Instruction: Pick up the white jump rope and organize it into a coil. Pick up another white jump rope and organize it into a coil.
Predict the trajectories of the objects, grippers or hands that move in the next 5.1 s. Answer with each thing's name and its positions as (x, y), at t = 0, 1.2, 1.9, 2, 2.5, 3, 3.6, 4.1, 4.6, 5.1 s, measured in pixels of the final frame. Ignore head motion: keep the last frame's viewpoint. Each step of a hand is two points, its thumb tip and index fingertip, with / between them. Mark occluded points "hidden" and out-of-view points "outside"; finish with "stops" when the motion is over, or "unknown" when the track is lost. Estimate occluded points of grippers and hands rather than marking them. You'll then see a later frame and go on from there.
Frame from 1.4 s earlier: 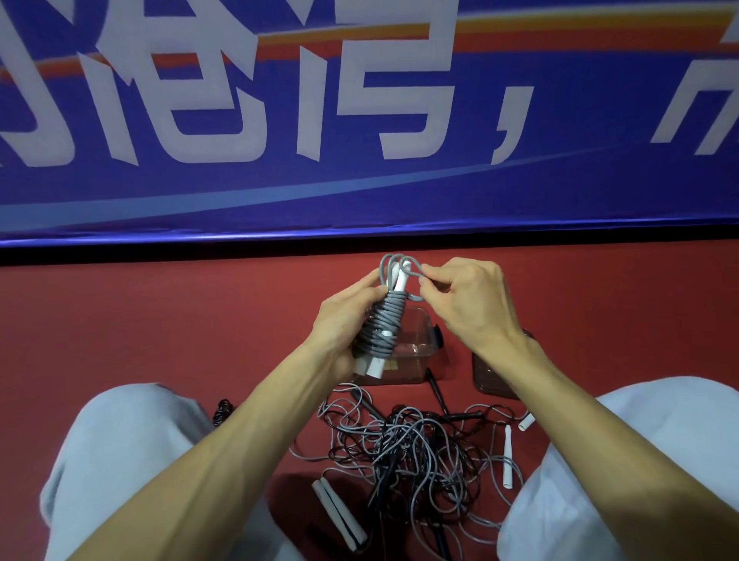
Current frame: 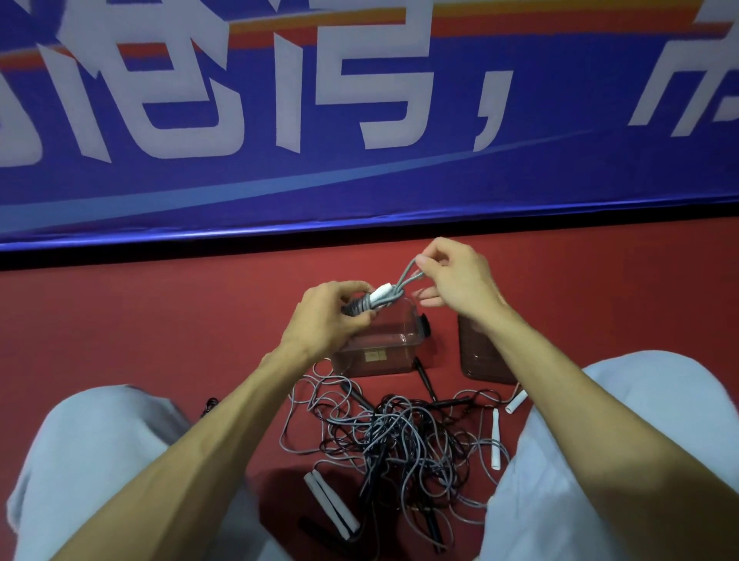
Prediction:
white jump rope with gray cord: (365, 304) (246, 397) (239, 408) (242, 408) (243, 435) stops
white jump rope with gray cord: (337, 502) (337, 502) (337, 502) (341, 508) (320, 454) (365, 315) (372, 232) (379, 280) (349, 280) (305, 289)
left hand: (373, 312)/(377, 290) (256, 380)/(253, 382) (248, 427)/(249, 421) (262, 433)/(263, 421) (294, 443)/(298, 431) (373, 322)/(363, 327) (375, 230)/(383, 237) (385, 301)/(386, 260) (361, 285)/(366, 275) (321, 279)/(315, 278)
right hand: (417, 257)/(417, 268) (298, 373)/(295, 371) (300, 474)/(303, 471) (297, 486)/(304, 473) (316, 434)/(315, 421) (367, 290)/(377, 274) (416, 245)/(411, 255) (400, 252)/(404, 263) (373, 310)/(368, 295) (395, 258)/(396, 244)

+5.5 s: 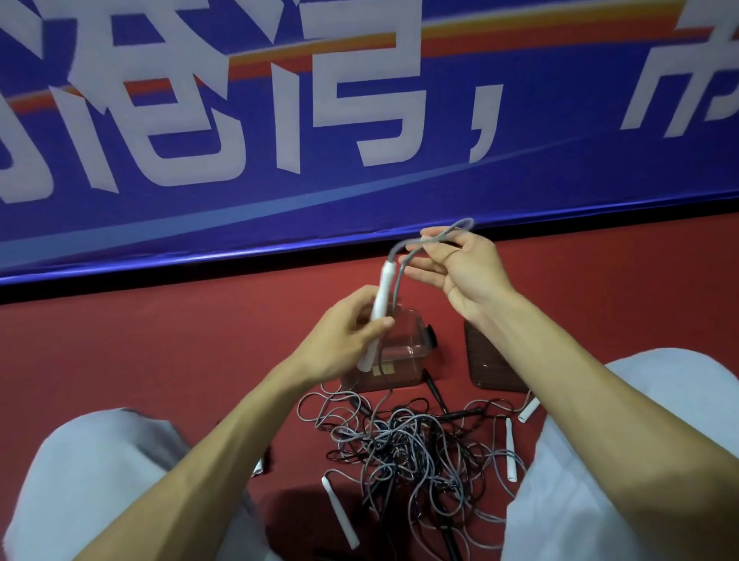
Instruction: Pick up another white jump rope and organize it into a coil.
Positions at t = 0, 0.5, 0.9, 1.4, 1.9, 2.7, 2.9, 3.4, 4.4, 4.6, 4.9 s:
white jump rope with gray cord: (379, 315) (334, 292) (274, 272) (313, 299) (369, 324) (269, 273) (215, 261) (297, 294) (358, 308) (335, 284) (291, 264)
left hand: (392, 319)/(396, 308) (345, 277)/(343, 276) (272, 256)/(283, 254) (328, 288)/(328, 282) (387, 325)/(386, 315) (277, 258)/(267, 257) (226, 248)/(212, 249) (307, 287)/(306, 277) (373, 299)/(372, 296) (344, 263)/(346, 267) (292, 242)/(292, 248)
right hand: (420, 241)/(420, 235) (390, 298)/(376, 290) (343, 348)/(341, 351) (395, 257)/(382, 256) (429, 233)/(417, 236) (347, 320)/(347, 339) (354, 330)/(350, 345) (387, 278)/(380, 278) (448, 219)/(424, 234) (388, 271)/(381, 277) (352, 324)/(342, 317)

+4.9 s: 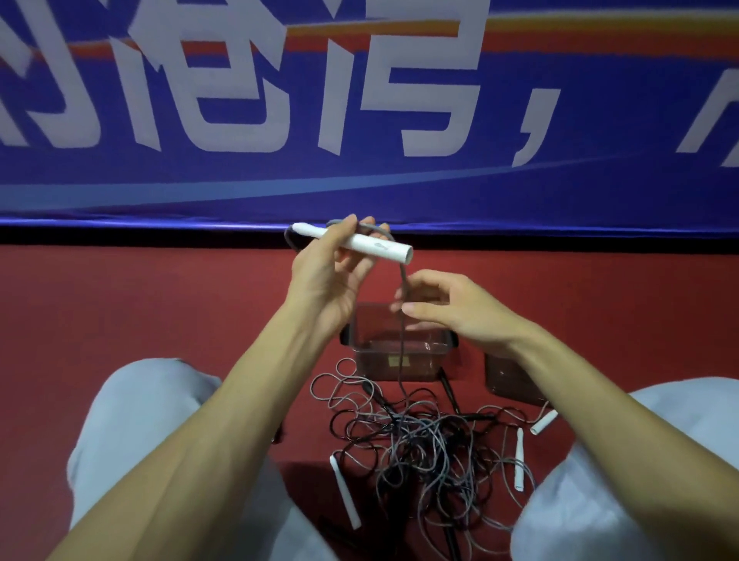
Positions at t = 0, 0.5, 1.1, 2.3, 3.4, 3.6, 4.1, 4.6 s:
white jump rope with gray cord: (353, 242) (385, 298) (438, 330) (348, 261) (388, 270) (368, 248) (378, 277) (414, 310)
left hand: (359, 220)/(358, 226) (397, 298)/(403, 285) (452, 334)/(464, 325) (362, 243)/(359, 240) (403, 250)/(400, 241) (377, 223)/(371, 219) (397, 271)/(404, 257) (437, 309)/(439, 302)
right hand: (403, 311)/(394, 302) (450, 247)/(447, 238) (524, 207)/(522, 208) (423, 279)/(414, 272) (441, 280)/(432, 273) (410, 336)/(398, 324) (430, 275)/(431, 270) (481, 228)/(482, 229)

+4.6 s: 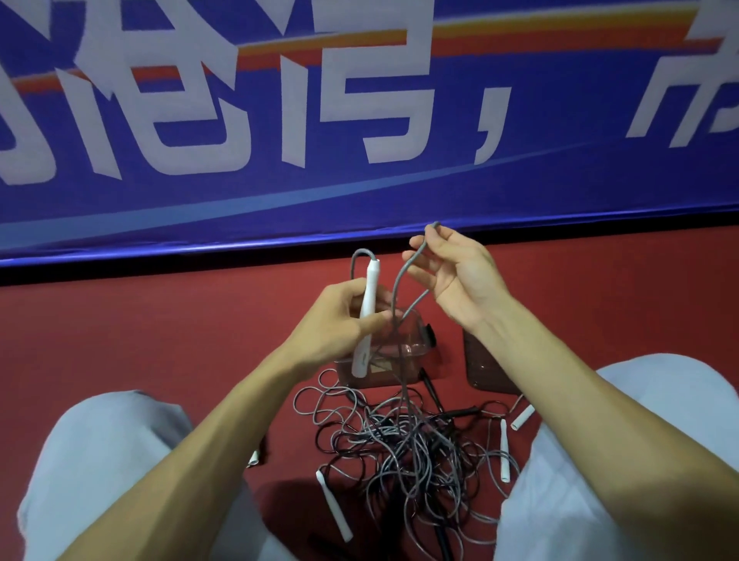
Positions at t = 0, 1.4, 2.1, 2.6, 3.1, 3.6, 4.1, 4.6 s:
white jump rope with gray cord: (367, 318) (344, 295) (362, 306) (310, 257) (329, 273) (381, 320) (344, 276) (290, 256)
left hand: (390, 314)/(391, 307) (364, 288)/(369, 275) (383, 297)/(381, 291) (314, 230)/(311, 225) (342, 252)/(342, 244) (401, 318)/(404, 311) (355, 251)/(354, 250) (285, 233)/(291, 230)
right hand: (423, 231)/(424, 233) (397, 266)/(393, 250) (424, 224)/(426, 220) (374, 323)/(359, 311) (388, 267)/(386, 258) (430, 217)/(431, 210) (409, 255)/(405, 248) (351, 332)/(347, 329)

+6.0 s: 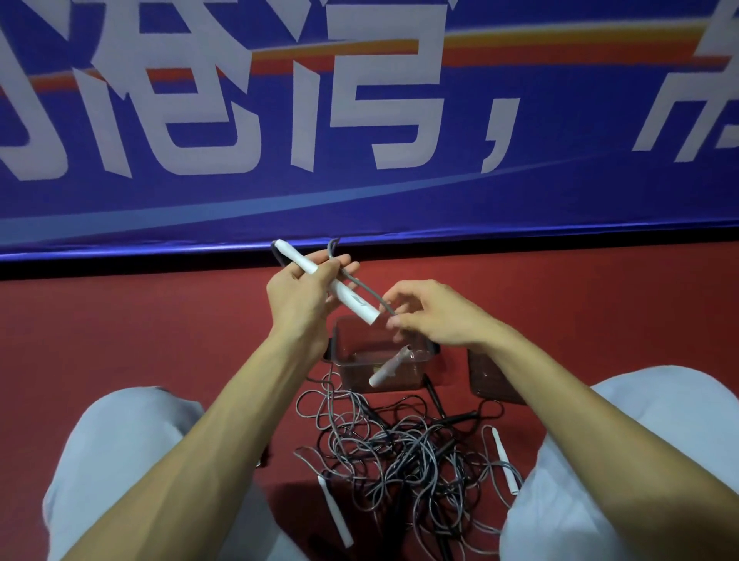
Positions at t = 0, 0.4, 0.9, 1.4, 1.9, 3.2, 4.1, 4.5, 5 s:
white jump rope with gray cord: (328, 281) (338, 288) (387, 329) (384, 306) (388, 298) (305, 242) (406, 318) (415, 326) (361, 278)
left hand: (339, 264)/(335, 255) (352, 268)/(353, 265) (402, 325)/(388, 333) (384, 314)/(379, 318) (382, 304)/(389, 286) (322, 237)/(332, 262) (395, 292)/(372, 341) (392, 318)/(381, 340) (329, 279)/(352, 284)
right hand: (391, 321)/(381, 312) (425, 304)/(411, 304) (440, 261)/(438, 249) (426, 250)/(427, 266) (413, 277)/(429, 299) (370, 352)/(378, 364) (410, 291)/(435, 288) (420, 283)/(424, 290) (380, 328)/(369, 335)

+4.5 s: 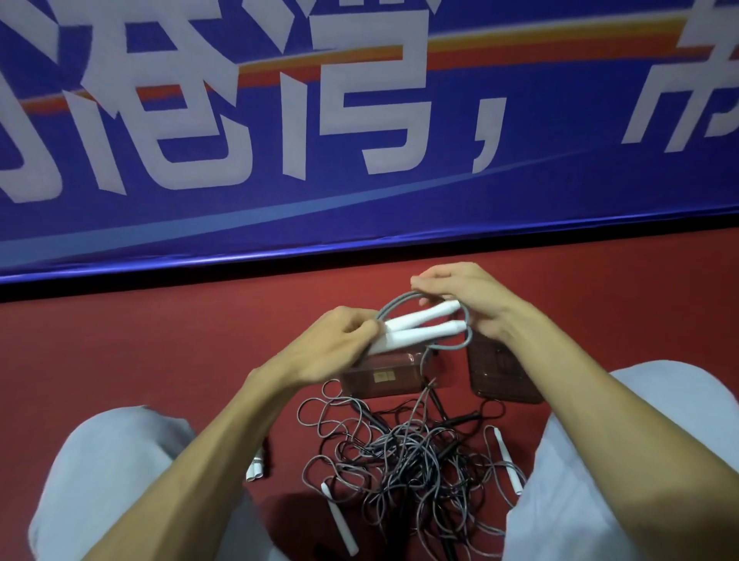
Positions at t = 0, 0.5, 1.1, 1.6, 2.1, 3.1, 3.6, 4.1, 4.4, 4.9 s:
white jump rope with gray cord: (404, 331) (349, 286) (370, 344) (377, 347) (392, 326) (352, 273) (367, 342) (399, 361) (407, 356) (366, 275)
left hand: (380, 324)/(371, 347) (318, 288)/(340, 291) (347, 309)/(333, 340) (363, 305)/(336, 342) (387, 342)/(373, 307) (342, 288)/(349, 287) (366, 362)/(353, 340) (392, 384)/(392, 359) (394, 369)/(380, 368) (363, 299)/(372, 273)
right hand: (408, 288)/(412, 294) (369, 335)/(359, 342) (377, 334)/(382, 330) (372, 318)/(389, 330) (387, 298)/(396, 310) (411, 367)/(407, 360) (388, 333)/(375, 334) (374, 333)/(399, 322) (394, 328)/(401, 317) (410, 322)/(401, 328)

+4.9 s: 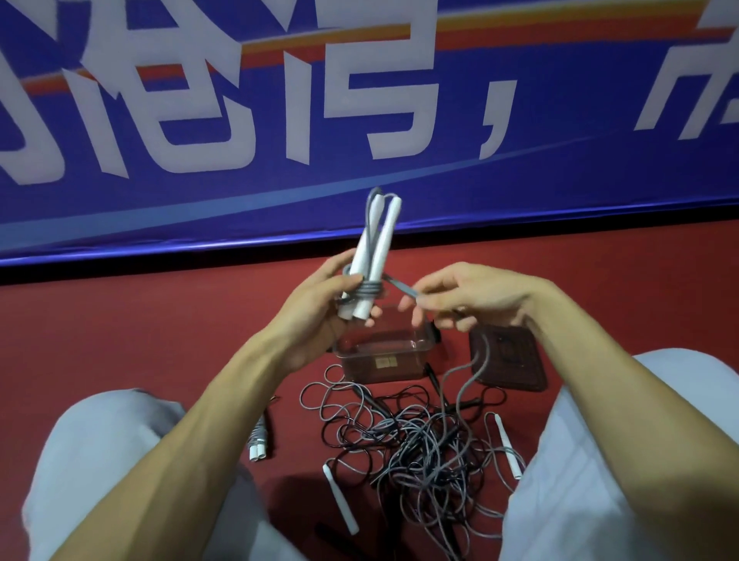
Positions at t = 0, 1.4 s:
white jump rope with gray cord: (371, 258) (409, 342)
left hand: (368, 282)/(377, 256) (408, 359)/(388, 341)
right hand: (414, 306)/(405, 311) (393, 312)/(402, 296)

